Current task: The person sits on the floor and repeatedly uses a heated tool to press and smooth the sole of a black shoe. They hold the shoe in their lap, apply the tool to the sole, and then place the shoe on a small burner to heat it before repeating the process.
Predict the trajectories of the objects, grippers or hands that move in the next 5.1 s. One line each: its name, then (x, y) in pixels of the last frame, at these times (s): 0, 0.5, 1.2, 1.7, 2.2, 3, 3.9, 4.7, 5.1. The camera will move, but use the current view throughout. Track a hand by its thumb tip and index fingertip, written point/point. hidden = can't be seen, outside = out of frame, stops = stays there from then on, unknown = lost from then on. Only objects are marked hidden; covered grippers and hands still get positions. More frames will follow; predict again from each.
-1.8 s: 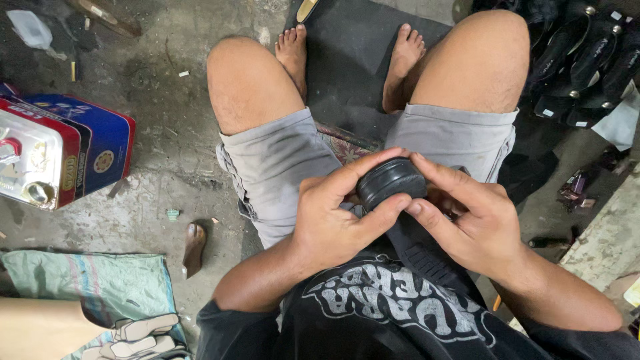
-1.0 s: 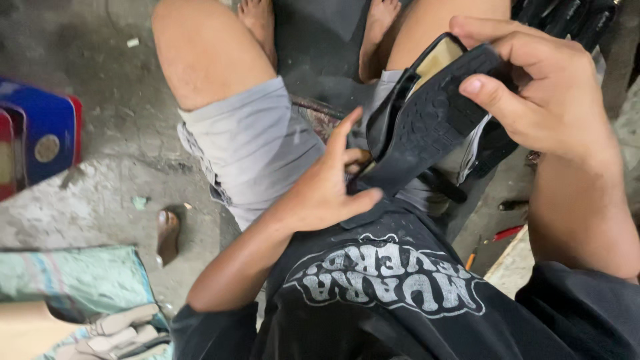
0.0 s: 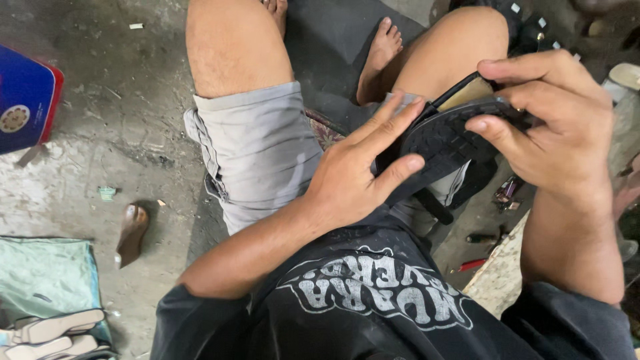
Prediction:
black sandal with gold ornament: (445, 140) (438, 134) (433, 166) (427, 157) (400, 103) (390, 106) (415, 129) (557, 164) (484, 203)
left hand: (416, 166)/(414, 102) (409, 140)/(414, 100) (427, 180)/(439, 140) (407, 149)/(413, 129) (334, 65)/(329, 48) (430, 136)/(444, 118) (427, 145)/(429, 129) (566, 223)/(600, 185) (473, 259)/(469, 209)
right hand: (469, 120)/(506, 104) (464, 107)/(498, 91) (460, 169)/(471, 152) (454, 150)/(465, 139) (464, 152)/(487, 119) (431, 140)/(446, 122) (462, 154)/(465, 125) (555, 165)/(576, 149) (511, 221)/(526, 179)

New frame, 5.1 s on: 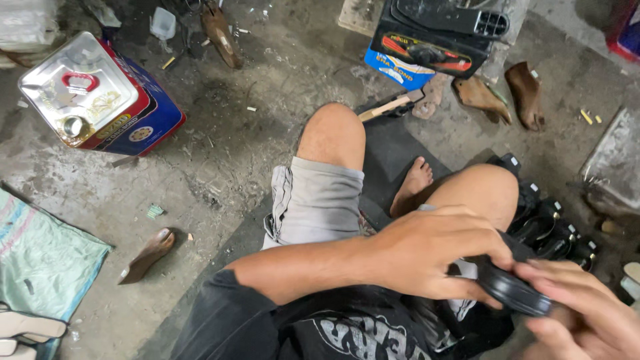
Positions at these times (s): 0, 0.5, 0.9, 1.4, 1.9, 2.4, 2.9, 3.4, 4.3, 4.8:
black sandal with gold ornament: (505, 280) (455, 211) (449, 222) (449, 228) (453, 229) (452, 226) (450, 224) (452, 189) (411, 215) (412, 217)
left hand: (493, 312)/(496, 267) (432, 223)/(441, 190) (444, 233)/(438, 204) (431, 235)/(439, 216) (431, 238)/(439, 218) (423, 242)/(434, 224) (428, 242)/(418, 208) (435, 238)/(429, 216) (413, 201)/(414, 197) (416, 227)/(402, 158)
right hand: (526, 316)/(540, 279) (458, 224)/(469, 200) (449, 230)/(460, 218) (441, 248)/(454, 234) (438, 252)/(454, 239) (449, 252)/(457, 237) (449, 245)/(459, 231) (455, 220)/(460, 204) (428, 237)/(424, 234) (424, 273)/(425, 246)

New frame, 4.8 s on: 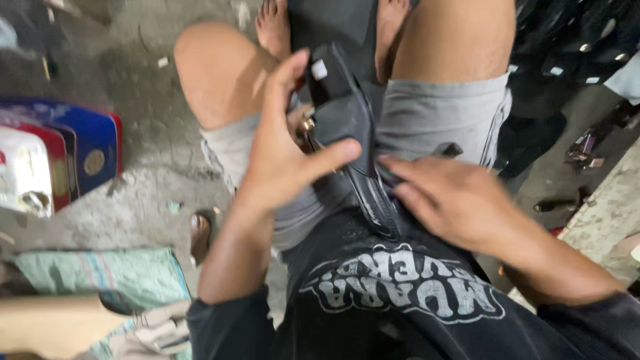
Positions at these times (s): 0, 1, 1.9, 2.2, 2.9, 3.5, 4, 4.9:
black sandal with gold ornament: (348, 140) (355, 159) (352, 163) (349, 144) (366, 152) (374, 166) (382, 173) (365, 181)
black-handled hammer: (450, 153) (438, 193) (436, 100) (450, 157) (468, 172) (479, 168) (509, 194) (444, 202)
left hand: (357, 154)/(297, 62) (371, 207)/(347, 103) (350, 195)/(344, 102) (355, 171)/(321, 69) (371, 186)/(364, 122) (378, 168)/(383, 138) (400, 197)/(400, 166) (380, 214)/(394, 175)
right hand: (398, 193)/(387, 160) (400, 210)/(395, 199) (383, 124)/(379, 110) (396, 168)/(396, 151) (405, 188)/(401, 177) (417, 173)/(420, 157) (439, 205)/(435, 188) (407, 215)/(408, 207)

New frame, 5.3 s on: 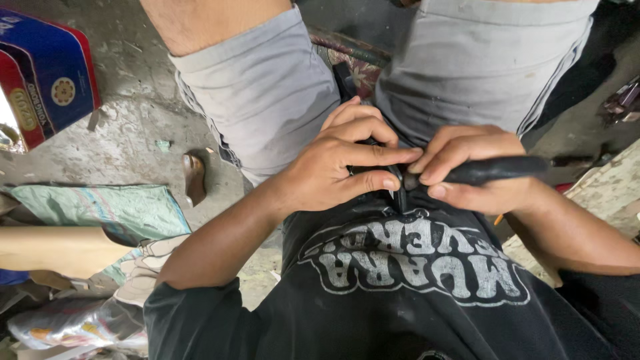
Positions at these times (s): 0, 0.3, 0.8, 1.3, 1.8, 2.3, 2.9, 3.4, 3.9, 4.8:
black sandal with gold ornament: (375, 145) (374, 146) (374, 131) (365, 107) (369, 108) (367, 113) (381, 110) (386, 135) (402, 143) (365, 62)
black-handled hammer: (478, 172) (482, 151) (456, 168) (477, 177) (480, 167) (482, 197) (487, 120) (497, 179) (533, 169) hidden
left hand: (395, 191)/(415, 156) (400, 192)/(411, 134) (408, 167)/(377, 58) (383, 185)/(363, 71) (391, 188)/(362, 74) (388, 203)/(362, 77) (399, 201)/(391, 96) (382, 187)/(361, 71) (402, 193)/(403, 81) (407, 74)/outside
right hand: (430, 186)/(431, 175) (427, 182)/(416, 168) (407, 176)/(416, 139) (426, 188)/(428, 171) (425, 184)/(427, 171) (430, 205)/(429, 195) (431, 136)/(431, 122) (432, 198)/(438, 181) (450, 202)/(448, 187) (422, 205)/(435, 156)

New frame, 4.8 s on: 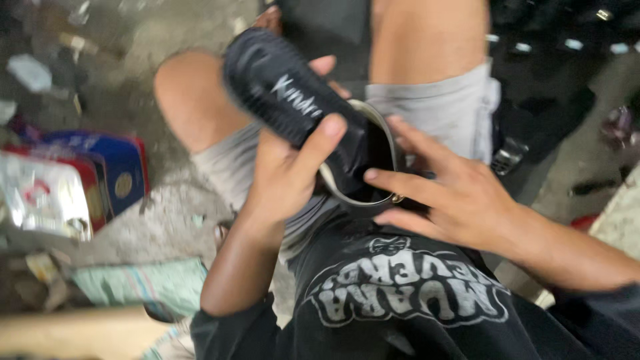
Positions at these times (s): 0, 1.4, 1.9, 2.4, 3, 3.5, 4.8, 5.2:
black sandal with gold ornament: (315, 122) (530, 6) hidden hidden hidden hidden hidden hidden
left hand: (337, 127)/(321, 73) outside (296, 1)/(294, 4) outside outside outside outside outside
right hand: (391, 221)/(388, 180) outside outside unknown

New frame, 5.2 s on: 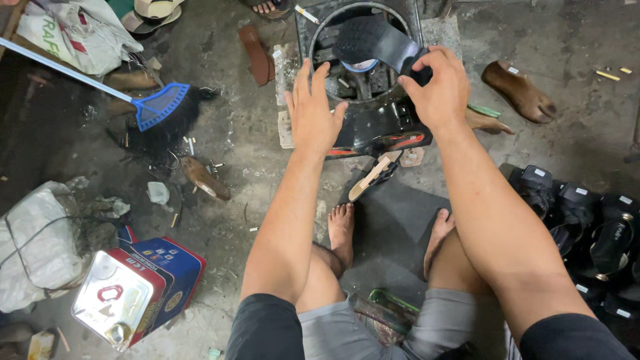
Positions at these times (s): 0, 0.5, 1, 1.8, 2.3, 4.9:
loose black rubber sole: (382, 45) (366, 76) (354, 80) (406, 326) stops
black sandal upper with tan underside: (374, 177) (374, 177) (374, 177) (374, 177) (400, 193) hidden
left hand: (346, 108)/(327, 66) (347, 113)/(341, 97) (344, 116)/(330, 100) (414, 308)/(399, 299) (408, 250)/(397, 230) (413, 182)/(391, 153)
right hand: (401, 82)/(419, 71) (400, 97)/(409, 68) (514, 71)/(531, 52) (404, 196)/(396, 194) (436, 212)/(426, 202) unknown

